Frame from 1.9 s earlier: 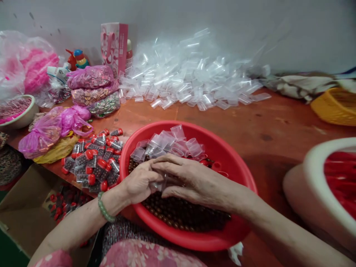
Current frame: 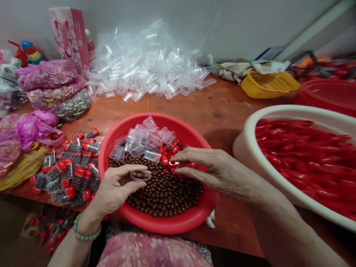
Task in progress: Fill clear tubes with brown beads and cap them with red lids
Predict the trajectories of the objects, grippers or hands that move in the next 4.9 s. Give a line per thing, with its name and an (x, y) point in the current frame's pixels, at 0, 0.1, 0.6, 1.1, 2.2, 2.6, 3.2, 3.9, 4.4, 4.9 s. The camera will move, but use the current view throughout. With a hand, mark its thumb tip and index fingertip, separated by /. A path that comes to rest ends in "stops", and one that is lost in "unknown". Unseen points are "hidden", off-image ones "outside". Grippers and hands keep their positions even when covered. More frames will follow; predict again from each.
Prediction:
clear plastic tube: (140, 176) (136, 175) (139, 171) (144, 172) (133, 175) (135, 175) (131, 172) (134, 170) (131, 174) (132, 175)
red lid: hidden hidden hidden (161, 159) (135, 169) (136, 168) (132, 166) (135, 162) (133, 165) (133, 167)
left hand: (147, 184)/(149, 169) (144, 181)/(146, 170) (146, 174)/(150, 170) (152, 178)/(156, 171) (147, 179)/(152, 172) (146, 178)/(149, 178) (139, 167)/(147, 166) (142, 170)/(149, 166) (145, 174)/(152, 167) (146, 177)/(153, 169)
right hand: (177, 168)/(169, 165) (187, 158)/(180, 158) (174, 160)/(173, 166) (164, 162)/(158, 154) (145, 171)/(134, 169) (146, 173)/(135, 171) (142, 172)/(128, 166) (140, 172)/(130, 156) (133, 180)/(128, 155) (132, 182)/(125, 158)

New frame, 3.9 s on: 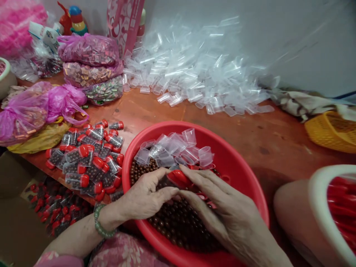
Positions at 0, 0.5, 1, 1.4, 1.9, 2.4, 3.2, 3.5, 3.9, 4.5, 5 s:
clear plastic tube: (169, 183) (167, 187) (166, 189) (166, 192) (119, 231) hidden hidden hidden hidden hidden hidden
red lid: (179, 178) (172, 178) (170, 180) (169, 182) (123, 223) hidden hidden hidden hidden hidden hidden
clear plastic tube: hidden hidden hidden hidden hidden (178, 171) (169, 186) (176, 198) (188, 214) (187, 202) (178, 187)
left hand: (183, 189)/(190, 185) (192, 198)/(196, 190) (189, 200)/(196, 192) (192, 200)/(196, 193) (127, 234)/(131, 234) (56, 227)/(57, 216) (154, 199)/(161, 199) (171, 216)/(173, 209) (184, 215)/(180, 210) (187, 212)/(191, 208) (184, 203)/(184, 193)
right hand: (182, 192)/(175, 168) (164, 194)/(169, 165) (162, 196)/(166, 168) (162, 200)/(164, 171) (196, 163)/(184, 157) (181, 179)/(182, 177) (167, 195)/(167, 188) (175, 213)/(177, 204) (176, 209)/(187, 216) (211, 207)/(189, 192) (216, 196)/(201, 177)

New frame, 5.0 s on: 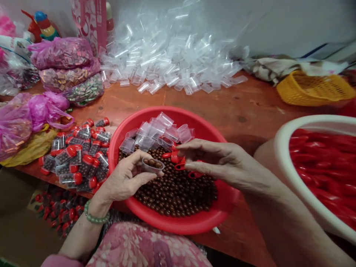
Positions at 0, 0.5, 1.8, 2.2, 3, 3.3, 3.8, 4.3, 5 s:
clear plastic tube: (152, 165) (159, 172) (142, 158) (145, 159) (150, 170) (151, 171) (150, 167) (149, 166) (148, 172)
red lid: hidden hidden (183, 171) (177, 167) (164, 158) (155, 158) (164, 156) (167, 155) (160, 158)
red lid: hidden hidden (164, 166) (162, 166) (190, 175) stops
left hand: (158, 177)/(157, 169) (165, 182)/(168, 169) (160, 166)/(152, 160) (160, 164)/(155, 159) (167, 174)/(160, 174) (166, 176)/(161, 175) (164, 173)/(158, 175) (163, 172)/(159, 171) (147, 187)/(159, 171)
right hand: (183, 166)/(173, 153) (182, 165)/(180, 165) (175, 173)/(180, 166) (162, 174)/(153, 159) (169, 162)/(164, 158) (157, 161)/(152, 158) (169, 161)/(164, 156) (172, 157)/(167, 155) (162, 159)/(158, 155)

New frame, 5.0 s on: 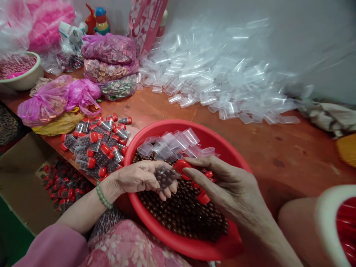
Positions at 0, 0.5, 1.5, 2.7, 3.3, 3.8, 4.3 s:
clear plastic tube: (166, 177) (167, 178) (166, 174) (161, 173) (146, 199) hidden hidden
red lid: (182, 168) (192, 172) (174, 165) (166, 165) (147, 187) hidden hidden
left hand: (161, 190)/(178, 180) (170, 186)/(178, 182) (176, 181)/(183, 179) (173, 178)/(174, 179) (144, 188)/(147, 177) unknown
right hand: (185, 170)/(182, 164) (195, 179)/(191, 173) (178, 169)/(174, 164) (156, 177)/(163, 159) (150, 204)/(147, 185) (209, 158)/(219, 151) (194, 162)/(201, 156)

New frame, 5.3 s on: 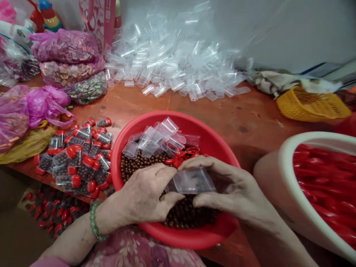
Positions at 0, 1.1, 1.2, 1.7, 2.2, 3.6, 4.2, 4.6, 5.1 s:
clear plastic tube: (193, 181) hidden hidden (167, 184) (162, 176) (163, 180) (153, 170) (160, 171) (160, 165)
left hand: (181, 191)/(180, 174) (151, 178)/(151, 187) (152, 181)/(153, 187) (162, 193)/(169, 185) (168, 191)/(170, 181) (172, 189)/(169, 192) (166, 179)/(172, 175) (169, 179)/(174, 175) (174, 180)/(173, 163)

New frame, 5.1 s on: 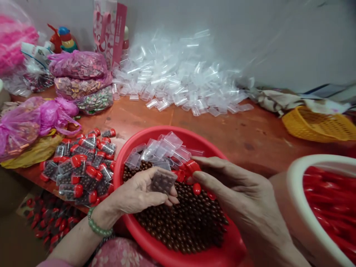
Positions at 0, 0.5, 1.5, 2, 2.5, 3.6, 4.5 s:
clear plastic tube: (163, 182) (159, 182) (150, 183) (152, 182) (144, 181) (141, 183) (147, 186)
red lid: (192, 168) (162, 169) (154, 170) (155, 168) (146, 168) (142, 172) (149, 173)
left hand: (176, 199)/(176, 181) (173, 198)/(171, 185) (140, 154)/(161, 186) (152, 157)/(168, 182) (144, 159)/(154, 174) (135, 150)/(163, 172) (146, 160)/(157, 172)
right hand: (191, 173)/(188, 163) (166, 170)/(164, 169) (146, 201)/(155, 170) (149, 185)/(154, 168) (143, 188)/(144, 166) (139, 187)/(137, 158) (148, 190)/(144, 178)

